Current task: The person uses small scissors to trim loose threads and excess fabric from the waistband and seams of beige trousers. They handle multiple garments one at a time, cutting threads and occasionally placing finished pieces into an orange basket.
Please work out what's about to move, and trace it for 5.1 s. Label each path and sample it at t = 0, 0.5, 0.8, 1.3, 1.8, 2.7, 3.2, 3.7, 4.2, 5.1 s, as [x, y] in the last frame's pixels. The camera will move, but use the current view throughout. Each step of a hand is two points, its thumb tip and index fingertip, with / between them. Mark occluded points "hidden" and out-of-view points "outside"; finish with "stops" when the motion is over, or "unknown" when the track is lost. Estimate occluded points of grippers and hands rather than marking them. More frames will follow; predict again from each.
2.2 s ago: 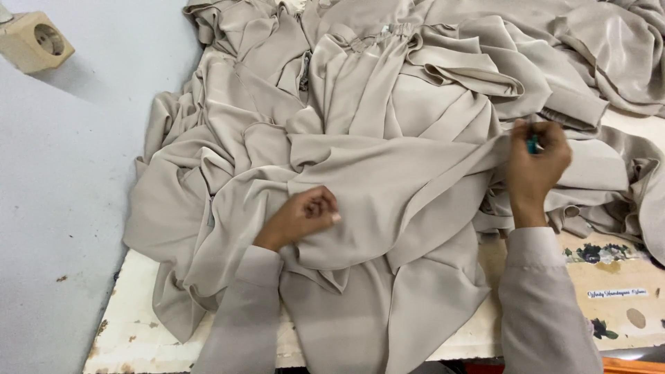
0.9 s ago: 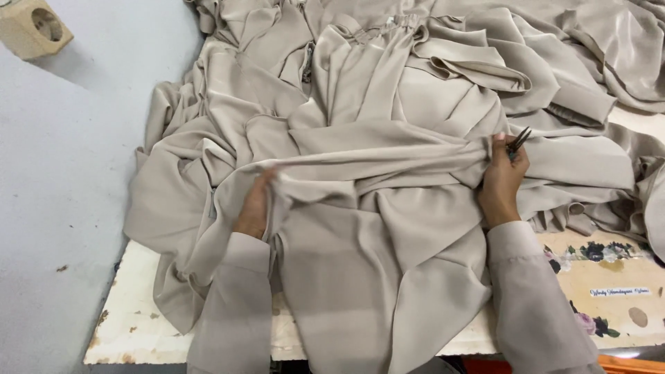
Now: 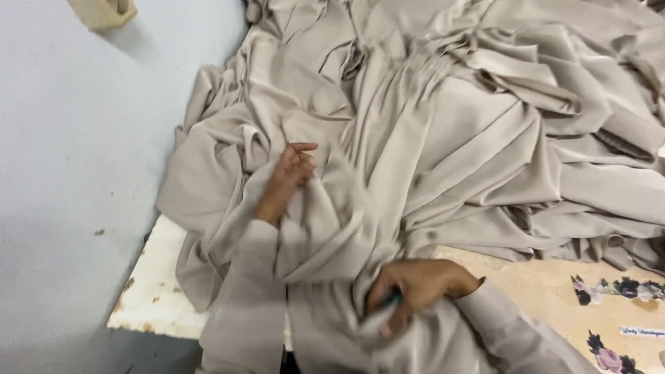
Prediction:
small teal thread snips: [393, 297] [429, 193] [441, 199] [433, 194] [425, 192] [427, 196] [422, 202] [427, 199] [424, 200] [428, 196]
beige elastic-waist trousers: [351, 234] [382, 262] [387, 280] [393, 276] stops
left hand: [312, 163]/[317, 152] [412, 279]/[423, 270] [399, 217]/[391, 185] [400, 209]/[381, 201] [393, 204]/[375, 199] [389, 192]/[381, 189] [385, 186]/[378, 185] [386, 191]/[382, 190] [394, 202]/[392, 195] [398, 201]/[397, 196]
right hand: [389, 331]/[364, 317] [406, 199]/[421, 160] [410, 206]/[411, 180] [405, 197]/[419, 171] [407, 197]/[418, 181] [408, 198]/[414, 185] [405, 206]/[413, 194] [406, 204]/[413, 192] [403, 204]/[411, 188] [406, 207]/[413, 179]

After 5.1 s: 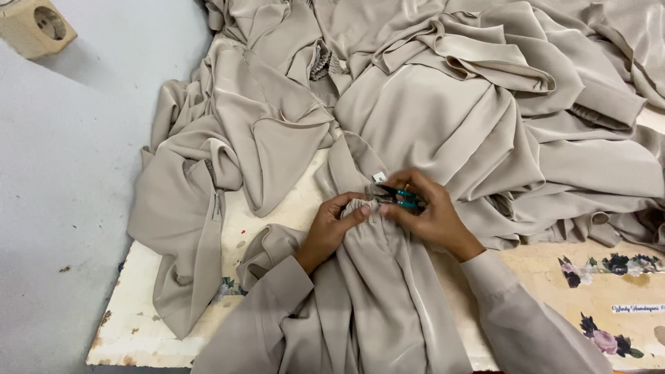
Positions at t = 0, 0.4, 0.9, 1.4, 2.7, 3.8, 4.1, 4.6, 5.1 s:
small teal thread snips: [400, 196] [422, 192] [400, 210] [386, 209] [400, 198] [395, 200] [395, 202] [395, 202] [401, 200]
left hand: [371, 204]/[371, 198] [392, 238]/[399, 255] [364, 197]/[360, 184] [366, 197]/[362, 203] [372, 210]/[365, 202] stops
right hand: [379, 211]/[384, 180] [415, 188]/[413, 189] [379, 220]/[382, 203] [382, 212]/[384, 201] [387, 202]/[392, 190] [386, 203]/[389, 190] [386, 205]/[387, 193] [384, 205]/[386, 194] [391, 204]/[392, 192]

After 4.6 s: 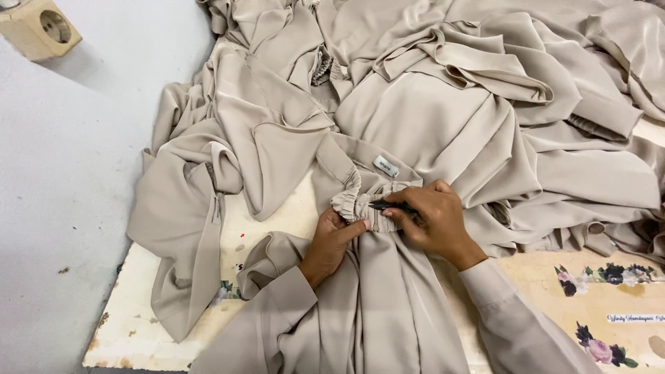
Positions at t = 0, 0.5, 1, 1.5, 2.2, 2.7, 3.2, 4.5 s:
small teal thread snips: [395, 207] [400, 205] [399, 210] [404, 207] [397, 212] [398, 212] [426, 202] [411, 198]
left hand: [374, 221]/[364, 205] [373, 218]/[361, 205] [372, 219]/[361, 208] [372, 219]/[361, 207] [372, 220]/[362, 211] [371, 223]/[362, 214] [379, 217]/[363, 203] [371, 216]/[359, 186]
right hand: [384, 210]/[385, 199] [390, 208]/[392, 197] [389, 216]/[391, 204] [391, 213]/[395, 202] [387, 216]/[389, 205] [386, 214]/[388, 207] [400, 196]/[396, 193] [391, 208]/[400, 187]

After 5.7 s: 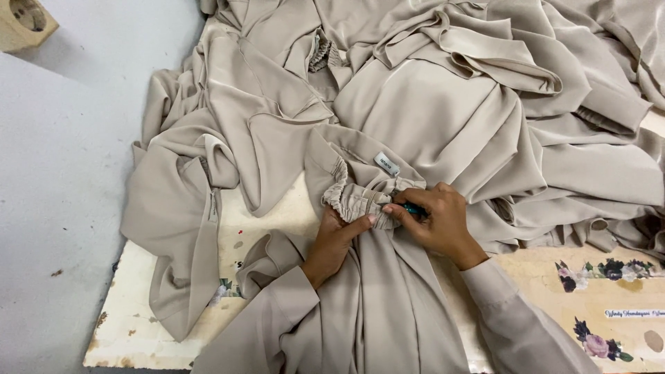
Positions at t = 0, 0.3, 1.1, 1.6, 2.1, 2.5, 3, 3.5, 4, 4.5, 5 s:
small teal thread snips: [410, 209] [400, 199] [385, 214] [414, 203] [417, 202] [552, 162] [411, 200] [404, 210] [399, 213] [418, 202] [426, 203]
left hand: [377, 216]/[362, 184] [359, 195]/[351, 198] [357, 194]/[352, 200] [377, 221]/[352, 185] [377, 228]/[354, 190] [370, 220]/[360, 193] [370, 203]/[359, 186] [368, 213]/[350, 183] [373, 220]/[340, 182] [367, 214]/[341, 182] [359, 207]/[348, 185]
right hand: [387, 205]/[396, 202] [386, 210]/[392, 190] [379, 214]/[380, 206] [379, 206]/[384, 190] [391, 200]/[392, 198] [529, 140]/[533, 144] [385, 205]/[394, 181] [380, 215]/[392, 202] [379, 219]/[389, 206] [380, 208]/[386, 187] [394, 200]/[404, 210]

